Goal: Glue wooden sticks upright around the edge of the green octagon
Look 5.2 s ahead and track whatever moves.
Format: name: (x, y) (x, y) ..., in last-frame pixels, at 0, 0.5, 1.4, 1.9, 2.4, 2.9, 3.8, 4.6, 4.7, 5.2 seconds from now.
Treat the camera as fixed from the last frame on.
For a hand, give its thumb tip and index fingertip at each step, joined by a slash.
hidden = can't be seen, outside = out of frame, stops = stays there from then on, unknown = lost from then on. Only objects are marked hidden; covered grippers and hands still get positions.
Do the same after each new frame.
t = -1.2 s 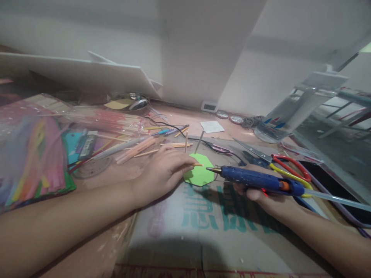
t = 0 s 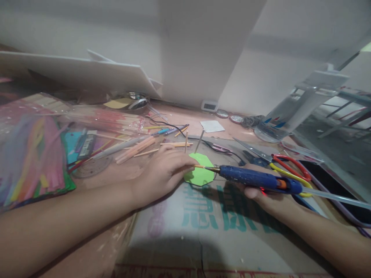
blue hot glue gun: (259, 180) (285, 146) (226, 123) stops
orange wooden stick: (196, 165) (195, 159) (179, 131) (178, 137) (181, 149) (182, 151) (182, 154) stops
left hand: (192, 168)/(198, 169) (189, 163)/(198, 161) (186, 132)/(176, 132) (180, 134)/(184, 137) (185, 145)/(185, 149) (184, 147)/(184, 154) (184, 150)/(183, 155) (186, 152)/(184, 157) (186, 153)/(184, 158) (186, 155)/(185, 156)
right hand: (244, 193)/(242, 189) (269, 151)/(247, 162) (225, 130)/(228, 129) (216, 172)/(213, 169) (199, 186)/(194, 183) stops

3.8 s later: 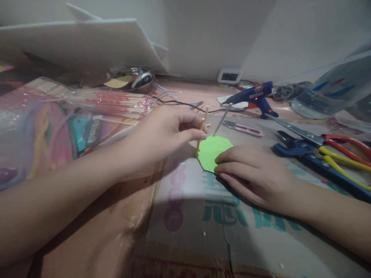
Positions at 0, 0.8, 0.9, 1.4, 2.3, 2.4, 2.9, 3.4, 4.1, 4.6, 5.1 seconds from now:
orange wooden stick: (200, 137) (200, 140) (200, 140) (201, 139) (216, 154) (214, 150) (201, 141) (195, 143) (221, 147) (230, 148) (234, 147)
green octagon base with upright sticks: (216, 154) (215, 155) (215, 155) (215, 155) (217, 156) (217, 156) (217, 156) (217, 156) (224, 151) (228, 149) (227, 148)
left hand: (203, 133)/(201, 139) (206, 135)/(202, 142) (206, 136)/(202, 142) (207, 139)/(204, 141) (191, 149)/(196, 151) (191, 150)/(196, 154) (193, 152)/(189, 154) (186, 142)/(188, 144) (198, 152)/(205, 150) (212, 161)/(219, 114) (209, 161)/(215, 130)
right hand: (223, 177)/(216, 175) (222, 177)/(215, 175) (223, 177)/(216, 176) (222, 177)/(215, 175) (230, 153)/(235, 155) (231, 149)/(236, 152) (200, 129)/(204, 140) (193, 129)/(193, 141) (217, 146)/(217, 153) (227, 149)/(226, 157) (231, 147)/(229, 154)

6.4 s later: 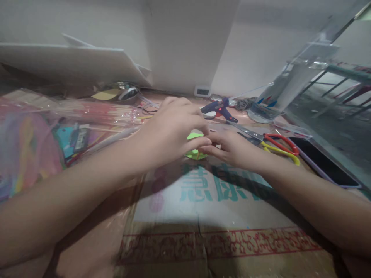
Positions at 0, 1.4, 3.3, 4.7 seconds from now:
blue hot glue gun: (218, 106) (218, 106) (238, 155) (224, 155)
orange wooden stick: (200, 150) (197, 146) (193, 138) (191, 137)
green octagon base with upright sticks: (196, 145) (195, 147) (189, 139) (189, 139)
left hand: (210, 141)/(206, 138) (204, 131)/(201, 134) (194, 121)/(196, 128) (192, 119)/(194, 124)
right hand: (198, 148)/(199, 152) (200, 156)/(202, 154) (224, 161)/(225, 155) (213, 160)/(221, 157)

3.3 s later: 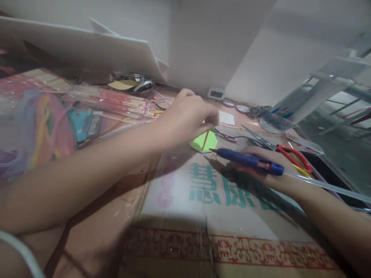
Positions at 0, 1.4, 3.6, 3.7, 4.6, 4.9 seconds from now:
blue hot glue gun: (253, 162) (236, 160) (238, 112) stops
left hand: (212, 123)/(213, 130) (211, 120)/(210, 126) (214, 127)/(214, 128) (216, 128)/(215, 128) (172, 136)/(174, 137) (183, 145)/(191, 145)
right hand: (236, 166)/(236, 160) (223, 164)/(231, 162) (232, 115)/(234, 117) unknown

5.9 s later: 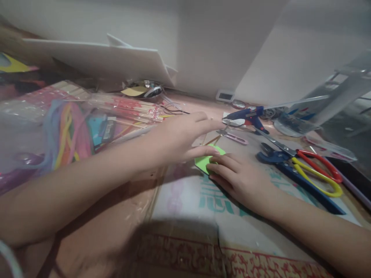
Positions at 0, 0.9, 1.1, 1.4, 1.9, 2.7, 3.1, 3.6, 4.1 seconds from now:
orange wooden stick: (210, 142) (222, 151) (224, 152) (209, 140) (199, 140) (201, 138) (200, 142) stops
right hand: (211, 177)/(206, 170) (219, 180)/(208, 171) stops

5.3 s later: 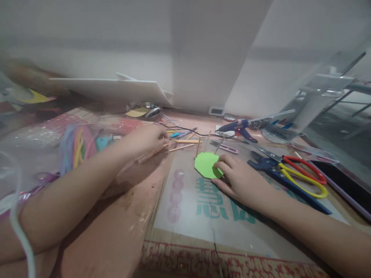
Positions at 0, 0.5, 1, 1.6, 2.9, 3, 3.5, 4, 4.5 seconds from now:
left hand: (169, 143)/(165, 145) (160, 135)/(157, 140) (174, 144)/(178, 145) (191, 133)/(204, 129) (200, 148)/(196, 152) (201, 148)/(196, 153) (200, 140)/(199, 138) (187, 141)/(190, 135) (192, 151)/(201, 133)
right hand: (213, 178)/(215, 172) (218, 182)/(223, 175) (211, 181)/(212, 169) (217, 177)/(210, 170) (217, 178)/(209, 172) (217, 177)/(208, 171) (217, 178)/(209, 171) (219, 179)/(209, 172) (221, 178)/(209, 169)

